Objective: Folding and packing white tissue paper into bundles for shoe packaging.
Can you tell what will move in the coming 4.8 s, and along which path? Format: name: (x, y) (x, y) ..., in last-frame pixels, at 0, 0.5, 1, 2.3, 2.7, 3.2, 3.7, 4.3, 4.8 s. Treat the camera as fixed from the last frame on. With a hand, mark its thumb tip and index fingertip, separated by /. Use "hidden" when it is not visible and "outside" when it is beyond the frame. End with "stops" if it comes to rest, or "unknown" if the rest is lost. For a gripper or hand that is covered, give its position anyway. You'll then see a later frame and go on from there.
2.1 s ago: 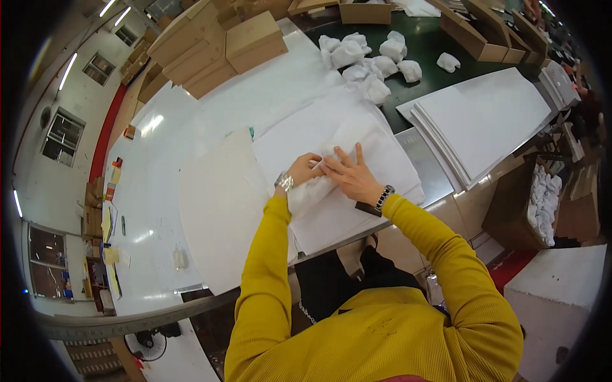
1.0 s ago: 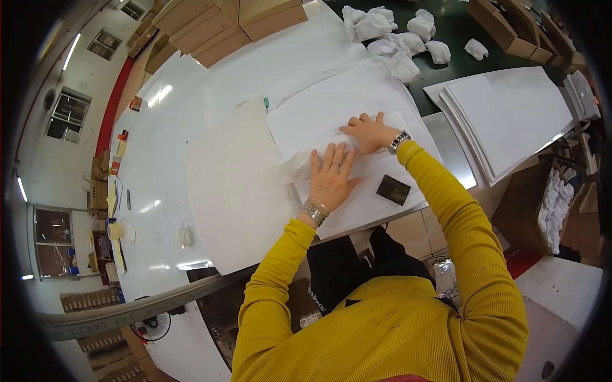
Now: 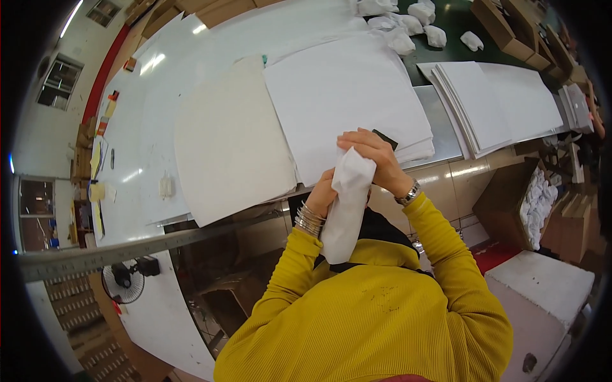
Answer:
small black rectangular scraper: (385, 140) (385, 140) (385, 140) (385, 140) (385, 140) (385, 140) (385, 140) (238, 90) (223, 116)
white tissue paper bundle: (348, 201) (351, 194) (365, 154) (325, 173) (325, 180) (345, 197) (415, 116) (479, 32) (479, 32)
cream tissue paper sheet: (231, 141) (231, 141) (231, 141) (231, 141) (231, 141) (231, 141) (231, 141) (231, 141) (220, 149)
left hand: (352, 175)/(357, 171) (337, 169)/(340, 159) (341, 187)/(337, 156) (341, 200)/(342, 162) (351, 190)/(347, 177) (343, 193)/(349, 185) (251, 170)/(241, 159) (234, 164)/(196, 157) (228, 169)/(200, 155)
right hand: (348, 169)/(340, 147) (354, 208)/(331, 195) (344, 184)/(341, 146) (346, 199)/(348, 161) (349, 173)/(352, 177) (364, 185)/(362, 175) (385, 161)/(390, 132) (247, 103)/(248, 90) (229, 133)/(234, 125)

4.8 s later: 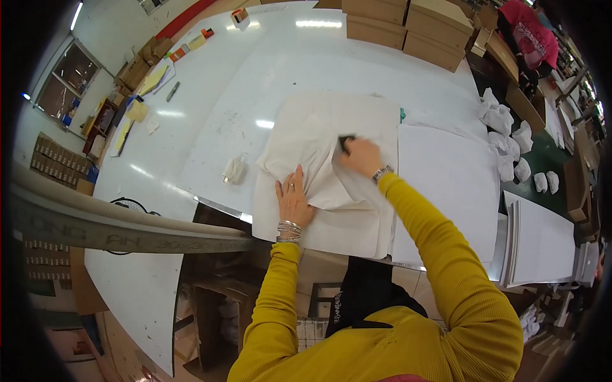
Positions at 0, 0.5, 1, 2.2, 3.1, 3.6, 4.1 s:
small black rectangular scraper: (345, 143) (441, 203) (460, 241) (466, 246) (464, 253) stops
cream tissue paper sheet: (320, 172) (359, 210) (418, 162) (450, 210) (463, 214) hidden hidden
white tissue paper wrapping sheet: (447, 191) (447, 191) (447, 191) (447, 191) (447, 191) (426, 215) (440, 193)
left hand: (317, 196)/(300, 166) (336, 200)/(324, 187) (402, 167)/(409, 154) (427, 225)/(445, 213) (447, 207)/(452, 187) (427, 216)/(423, 208) (446, 212)/(460, 188)
right hand: (338, 163)/(344, 156) (440, 214)/(442, 204) (448, 251)/(457, 235) (458, 252)/(462, 239) (438, 218)/(441, 202) (445, 227)/(449, 219) (475, 185)/(480, 181)

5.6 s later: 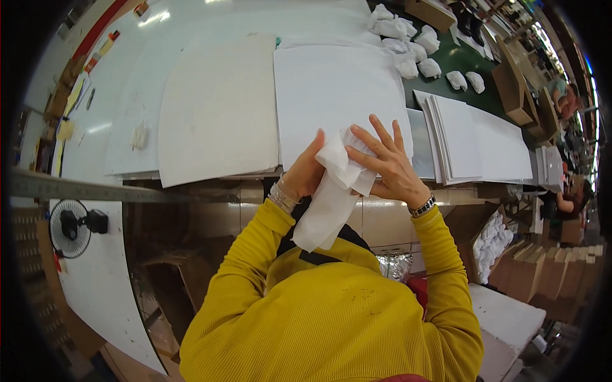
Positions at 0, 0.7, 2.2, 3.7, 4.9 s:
small black rectangular scraper: (372, 153) (372, 153) (372, 153) hidden (346, 92)
white tissue paper wrapping sheet: (335, 186) (348, 143) (419, 76) hidden hidden
cream tissue paper sheet: (220, 110) (220, 110) (220, 110) (207, 120) (270, 138)
left hand: (332, 140)/(352, 147) (342, 156)/(341, 128) (309, 119)/(294, 96) (226, 130)/(190, 113) (265, 139)/(257, 123)
right hand: (359, 186)/(346, 148) (350, 167)/(357, 145) (417, 101)/(413, 97) (228, 113)/(217, 115) (340, 101)/(340, 94)

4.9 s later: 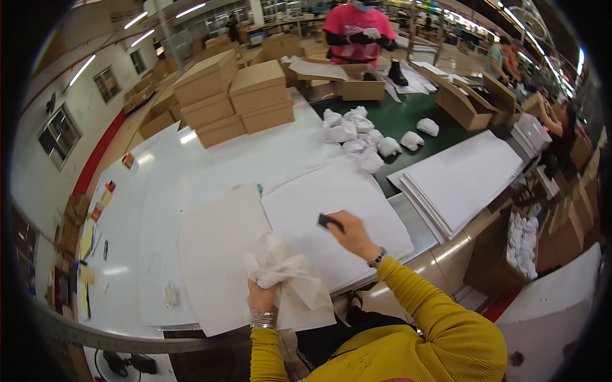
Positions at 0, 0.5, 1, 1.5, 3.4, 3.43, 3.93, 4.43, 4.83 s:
small black rectangular scraper: (330, 223) (359, 255) (368, 256) (363, 239) (372, 257) stops
cream tissue paper sheet: (285, 277) (317, 222) (338, 229) (337, 226) hidden hidden hidden hidden hidden
white tissue paper wrapping sheet: (335, 220) (335, 220) (335, 220) (335, 220) (319, 243) (318, 242) (317, 225) (348, 258) (350, 277)
left hand: (282, 280)/(270, 269) (311, 226)/(308, 213) (339, 240)/(339, 227) (342, 246)/(337, 242) (342, 256)/(333, 233) (345, 258)/(336, 233) (327, 227)/(321, 210) (349, 269)/(351, 251) (366, 293)/(361, 274)
right hand: (329, 230)/(326, 224) (363, 266)/(356, 254) (369, 268)/(367, 256) (365, 251)/(366, 241) (348, 239)/(331, 229) (347, 238)/(330, 228) (336, 208)/(337, 199) (360, 247)/(351, 241) (361, 241)/(363, 236)

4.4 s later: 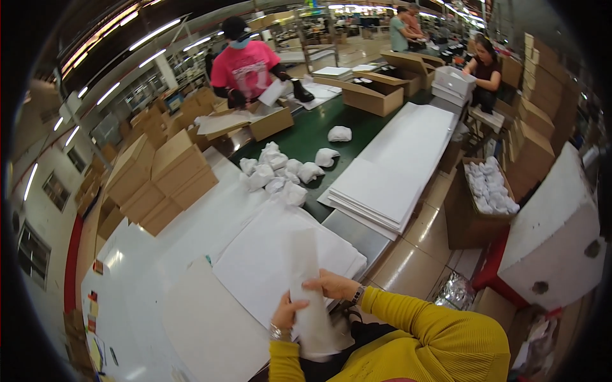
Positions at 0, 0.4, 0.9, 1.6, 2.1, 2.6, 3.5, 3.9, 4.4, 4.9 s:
white tissue paper wrapping sheet: (308, 291) (324, 309) (325, 335) (320, 333) (290, 300) (308, 309) (314, 344) (315, 347) (314, 332) (296, 199)
left hand: (307, 304)/(305, 286) (332, 319)/(321, 303) (314, 313)/(315, 303) (297, 306)/(304, 299) (298, 287)/(283, 277) (329, 316)/(309, 294) (323, 325)/(322, 305) (328, 328)/(331, 311) (336, 336)/(320, 316) (302, 323)/(288, 313)
right hand: (304, 282)/(298, 279) (305, 276)/(308, 269) (317, 314)/(299, 300) (327, 335)/(301, 341) (318, 311)/(319, 305) (325, 313)/(315, 294) (337, 337)/(315, 336) (344, 354)/(314, 334) (330, 332)/(326, 313) (342, 226)/(330, 227)

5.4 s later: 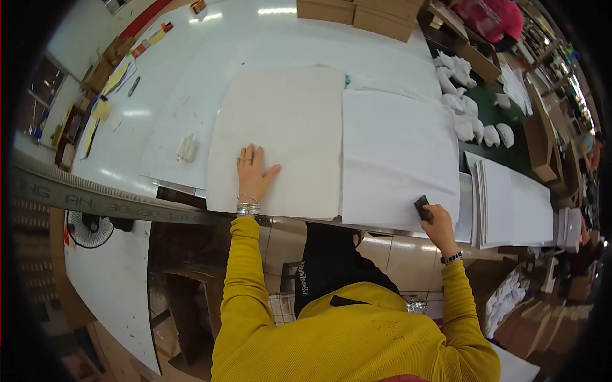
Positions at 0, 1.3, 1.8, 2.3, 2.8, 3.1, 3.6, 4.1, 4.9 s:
small black rectangular scraper: (422, 207) (409, 164) (449, 230) (458, 201) (434, 177) (405, 127) (272, 172) (277, 166) (389, 197)
white tissue paper sheet: (400, 158) (405, 165) (411, 179) (404, 170) (399, 159) stops
cream tissue paper sheet: (279, 141) (279, 141) (279, 141) (279, 141) (279, 141) (279, 141) (260, 149) (261, 147) (332, 206)
left hand: (275, 167)/(259, 149) (275, 166)/(258, 150) (378, 156)/(381, 131) (365, 132)/(370, 110) (383, 167)/(382, 134) (293, 160)/(261, 139) (269, 177)/(245, 155) (262, 175)/(247, 159) (307, 185)/(304, 172)
right hand: (424, 225)/(423, 209) (408, 180)/(415, 156) (444, 241)/(451, 223) (450, 212)/(457, 194) (428, 186)/(434, 174) (399, 137)/(404, 124) (278, 180)/(271, 174) (279, 177)/(272, 164) (388, 202)/(378, 199)

